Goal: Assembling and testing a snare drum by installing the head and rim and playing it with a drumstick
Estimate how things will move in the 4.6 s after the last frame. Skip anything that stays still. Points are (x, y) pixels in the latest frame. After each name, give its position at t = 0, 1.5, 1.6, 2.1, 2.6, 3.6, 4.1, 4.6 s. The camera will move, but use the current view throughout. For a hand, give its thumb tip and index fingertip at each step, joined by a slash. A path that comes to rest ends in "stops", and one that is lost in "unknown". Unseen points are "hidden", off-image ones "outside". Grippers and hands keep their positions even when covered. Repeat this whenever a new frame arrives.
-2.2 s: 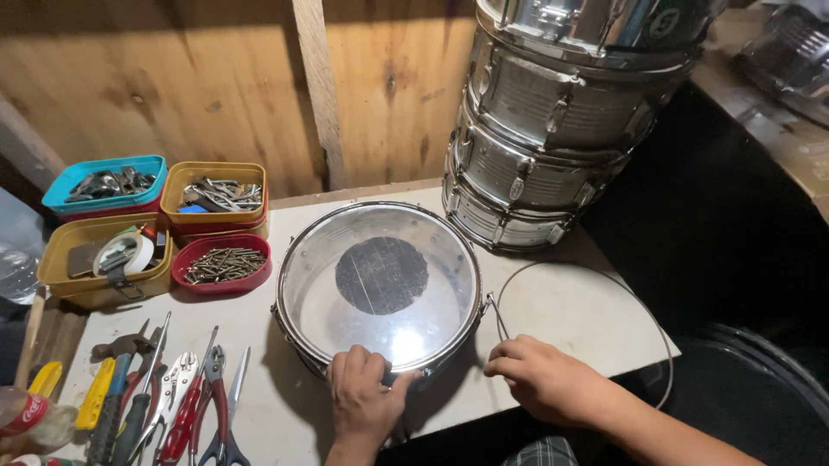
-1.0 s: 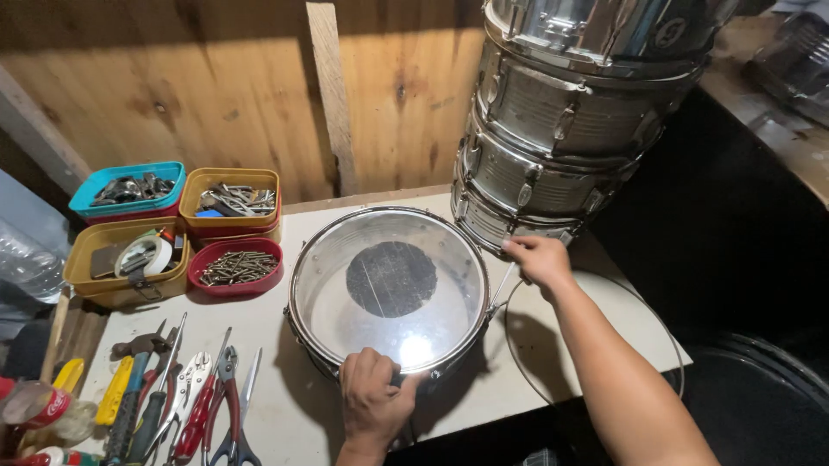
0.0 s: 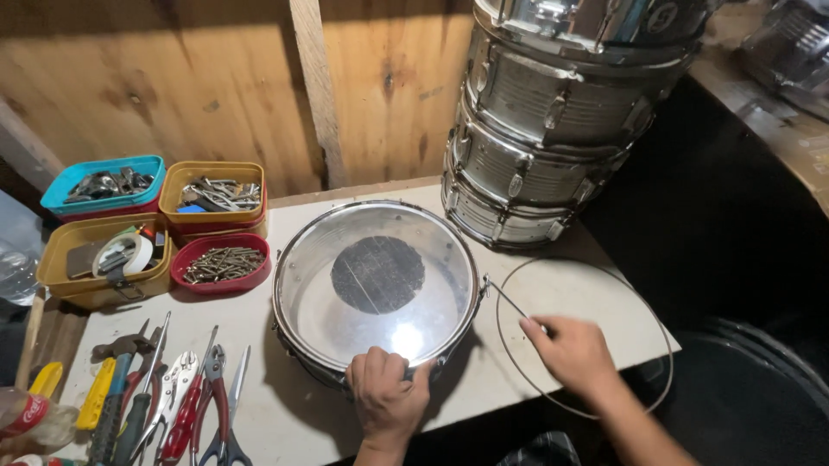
small steel wrench: (516, 307) (503, 415) (498, 412) (501, 419) (497, 418) (483, 421) (475, 423) (443, 427)
left hand: (429, 363)/(400, 380) (434, 341)/(416, 308) (403, 310)/(395, 283) (380, 286)/(384, 275) (374, 282)/(382, 271) unknown
right hand: (523, 324)/(531, 321) (496, 422)/(496, 423) (493, 420)/(493, 416) (495, 427)/(492, 424) (492, 425)/(490, 424) (445, 401)/(453, 428) (455, 377)/(455, 368) (414, 412)/(431, 434)

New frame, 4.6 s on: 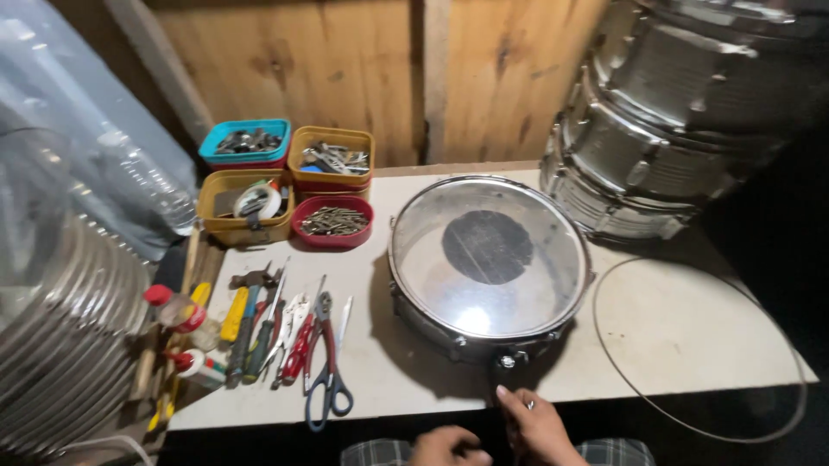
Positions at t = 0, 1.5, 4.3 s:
small steel wrench: (528, 408) (572, 398) hidden
left hand: (483, 453)/(478, 442) (465, 304)/(468, 287) (489, 249)/(495, 243)
right hand: (500, 388)/(515, 413) (545, 393)/(547, 383) (554, 391)/(546, 394)

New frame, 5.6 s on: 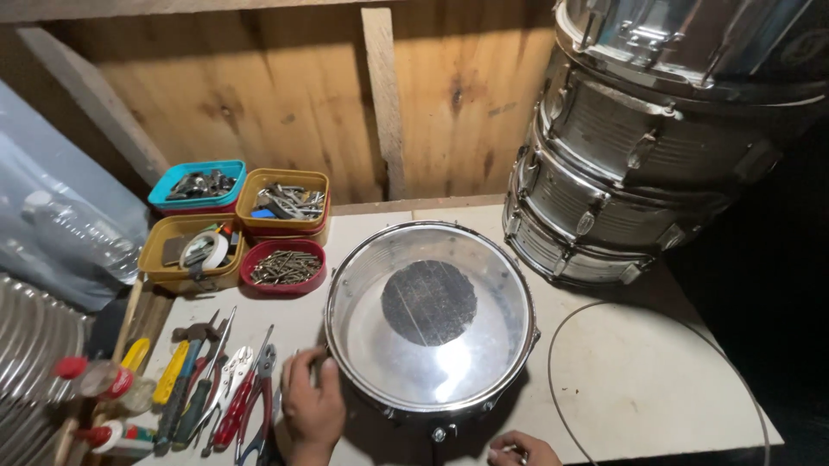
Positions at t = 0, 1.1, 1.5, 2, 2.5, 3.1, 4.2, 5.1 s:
wooden drumstick: (128, 320) (128, 320) (110, 370) (59, 393) (73, 312) (325, 302) (349, 317) (331, 319)
left hand: (330, 364)/(325, 352) outside outside outside outside (226, 416)/(223, 389) (257, 407)/(253, 386) (234, 409)/(230, 392)
right hand: (487, 452)/(487, 453) (454, 437)/(471, 431) (446, 437)/(465, 417) (438, 439)/(459, 436) (441, 432)/(459, 435) (446, 406)/(471, 416) (448, 410)/(470, 418) (464, 427)/(481, 436)

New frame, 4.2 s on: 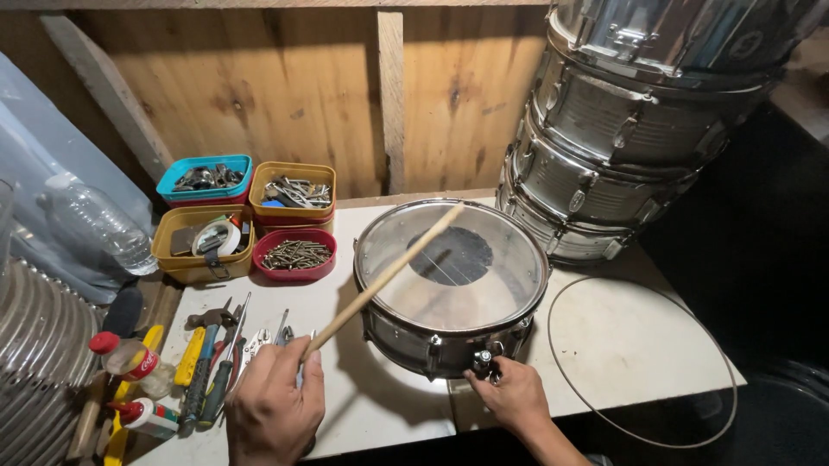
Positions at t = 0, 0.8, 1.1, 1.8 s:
wooden drumstick: (376, 287) (361, 289) (362, 288) (302, 327)
left hand: (313, 356)/(308, 337) (293, 358)/(289, 342) (295, 355)/(290, 340) (290, 436)/(294, 427)
right hand: (468, 372)/(487, 379) (481, 389)/(496, 397) (480, 394)/(493, 399) (518, 407)/(513, 398)

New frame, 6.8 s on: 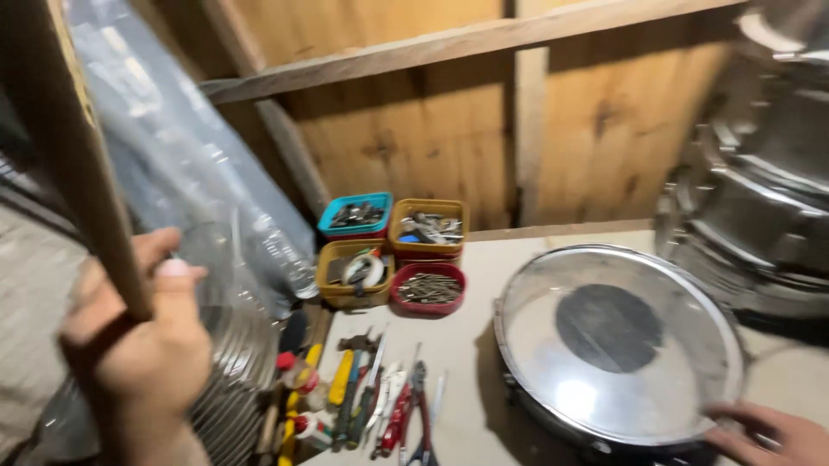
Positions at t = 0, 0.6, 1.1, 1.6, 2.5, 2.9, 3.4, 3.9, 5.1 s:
snare drum with black center dot: (615, 349) (588, 339) (575, 337) (584, 337) (572, 331) stops
small steel wrench: hidden (763, 448) (736, 462) (724, 451) (726, 432) (726, 427) stops
wooden drumstick: (71, 155) (379, 162) (491, 232) (527, 224) (498, 313) (488, 299) (497, 356) (497, 339) (482, 223)
round clear plastic sheet: (220, 278) (586, 246) (590, 324) (601, 328) (579, 317) stops
left hand: (166, 262)/(177, 253) (526, 283)/(527, 259) (520, 315)/(514, 311) (524, 298)/(507, 290) (441, 394)/(432, 375) (439, 389)/(434, 370) (442, 403)/(435, 399) (437, 407)/(434, 394) (492, 315)/(485, 308)
right hand: (703, 431)/(697, 407) (730, 358)/(713, 365) (720, 373)/(717, 388) (728, 361)/(720, 381) (715, 325)/(703, 347) (716, 318)/(703, 340) (716, 316)/(705, 340) (716, 320)/(702, 343) (704, 332)/(707, 348)

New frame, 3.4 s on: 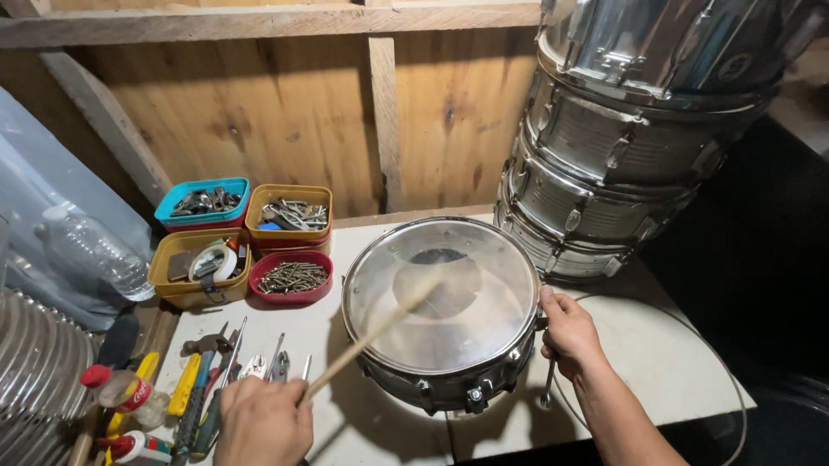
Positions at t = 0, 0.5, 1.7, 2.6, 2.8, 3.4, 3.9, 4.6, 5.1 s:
small steel wrench: (552, 370) (551, 369) (555, 372) (546, 360) stops
wooden drumstick: (369, 337) (368, 320) (356, 208) (389, 265) (373, 297) (329, 233) (323, 250) (366, 322) (337, 270)
left hand: (311, 390)/(306, 387) (306, 395)/(302, 382) (368, 298)/(362, 293) (331, 343)/(328, 314) (311, 373)/(311, 348) (283, 364)/(271, 344) (296, 372)/(291, 352) (313, 394)/(309, 380) (314, 385)/(309, 370)
right hand: (546, 284)/(539, 305) (546, 287)/(538, 307) (538, 298)/(543, 311) (527, 294)/(547, 302) (521, 293)/(544, 300) (511, 301)/(547, 299) stops

